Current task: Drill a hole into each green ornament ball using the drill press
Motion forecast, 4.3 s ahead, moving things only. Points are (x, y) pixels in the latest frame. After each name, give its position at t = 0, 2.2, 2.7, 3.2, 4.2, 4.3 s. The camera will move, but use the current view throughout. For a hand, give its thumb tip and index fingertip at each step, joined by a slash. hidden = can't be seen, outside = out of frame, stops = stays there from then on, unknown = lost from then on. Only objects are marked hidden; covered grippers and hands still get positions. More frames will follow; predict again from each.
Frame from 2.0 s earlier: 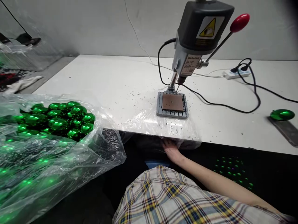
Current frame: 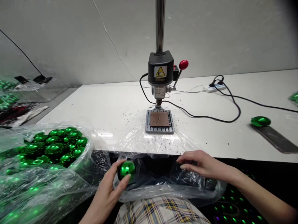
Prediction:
shiny green ornament ball: (127, 170) (158, 113) (159, 114) stops
drill press lever with red knob: (179, 74) (179, 73) (179, 75) (180, 81) (177, 91) (177, 91)
left hand: (128, 173)/(126, 163) (161, 117)/(157, 110) unknown
right hand: (182, 167)/(178, 164) (189, 28)/(178, 58) (183, 35)/(181, 64) (182, 52)/(177, 65) (178, 90)/(176, 86) (177, 91)/(175, 87)

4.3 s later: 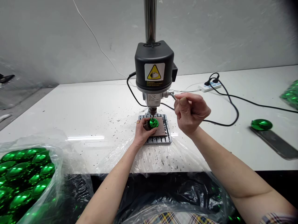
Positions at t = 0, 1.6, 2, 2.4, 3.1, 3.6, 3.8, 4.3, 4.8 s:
shiny green ornament ball: hidden hidden (46, 159) (32, 156) (128, 129) (143, 123) (147, 122) (153, 123) (154, 124)
drill press lever with red knob: (178, 101) hidden hidden hidden (178, 84) (179, 83) (179, 82) (180, 82) (179, 89)
left hand: (156, 128)/(152, 120) (105, 160)/(107, 155) (53, 158)/(48, 155) (43, 150)/(39, 146) (123, 127)/(129, 124) (145, 124)/(141, 121) (150, 123)/(145, 119) (156, 128)/(151, 119) (157, 129)/(151, 119)

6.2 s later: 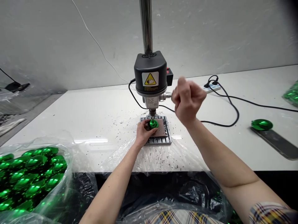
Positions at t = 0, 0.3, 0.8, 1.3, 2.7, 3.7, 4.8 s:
shiny green ornament ball: (154, 124) (153, 148) hidden hidden hidden hidden hidden
shiny green ornament ball: hidden hidden hidden (86, 133) (152, 124) (154, 125) (151, 136)
drill press lever with red knob: (174, 96) (171, 92) (171, 93) (170, 93) (175, 90) (174, 100) (173, 90)
left hand: (157, 128)/(151, 121) (160, 155)/(154, 144) (71, 159)/(72, 153) (84, 134)/(84, 128) (154, 124)/(150, 120) (158, 127)/(152, 121) (156, 137)/(151, 132)
right hand: (178, 83)/(178, 103) (175, 55)/(175, 79) unknown

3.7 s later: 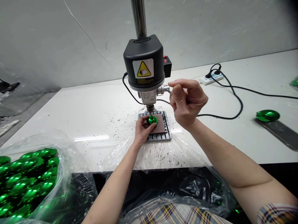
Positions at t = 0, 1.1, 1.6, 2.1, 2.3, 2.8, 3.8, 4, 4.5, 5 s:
shiny green ornament ball: (152, 121) (149, 133) hidden hidden hidden hidden hidden hidden hidden hidden
shiny green ornament ball: hidden hidden hidden (56, 175) (56, 148) (141, 127) (149, 118) (152, 120) stops
drill press lever with red knob: (173, 93) (171, 82) (170, 83) (169, 84) (170, 83) (172, 81) (173, 80) (173, 80) (175, 81) (175, 92)
left hand: (156, 123)/(150, 117) (155, 134)/(149, 129) (66, 159)/(64, 156) (62, 174)/(60, 174) (61, 145)/(58, 142) (138, 124)/(138, 123) (153, 122)/(146, 115) (156, 125)/(150, 116) stops
right hand: (174, 89)/(169, 88) (171, 20)/(167, 48) unknown

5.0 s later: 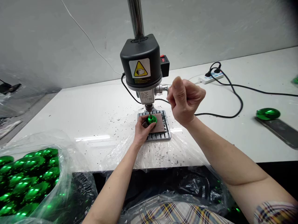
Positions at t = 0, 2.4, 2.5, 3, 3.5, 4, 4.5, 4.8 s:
shiny green ornament ball: hidden (78, 147) (102, 138) (136, 121) (146, 119) (149, 119) (150, 119) (148, 118)
drill press lever with red knob: (171, 91) (165, 86) (164, 84) (169, 79) (170, 79) stops
left hand: (155, 122)/(149, 117) (68, 145)/(73, 141) (93, 134)/(98, 134) (134, 119)/(132, 117) (149, 122)/(144, 115) (153, 122)/(148, 116) (154, 122)/(147, 115) (151, 119)/(146, 113)
right hand: (174, 84)/(170, 102) (163, 33)/(163, 64) (162, 33)/(164, 63) (167, 31)/(166, 64) (171, 34)/(165, 64) (183, 28)/(166, 64) (171, 28)/(168, 64) (171, 33)/(165, 64)

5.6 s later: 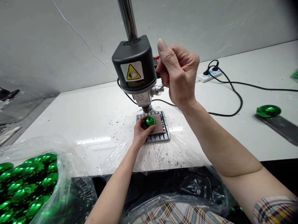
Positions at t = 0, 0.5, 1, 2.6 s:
drill press lever with red knob: (167, 84) (166, 94) (166, 101) (162, 88)
left hand: (155, 125)/(148, 117) (156, 125)/(147, 118) (155, 126)/(147, 119) (65, 165)/(62, 158)
right hand: (165, 32)/(160, 74) (164, 91)/(164, 106) (160, 116)/(162, 122) (159, 46)/(158, 68)

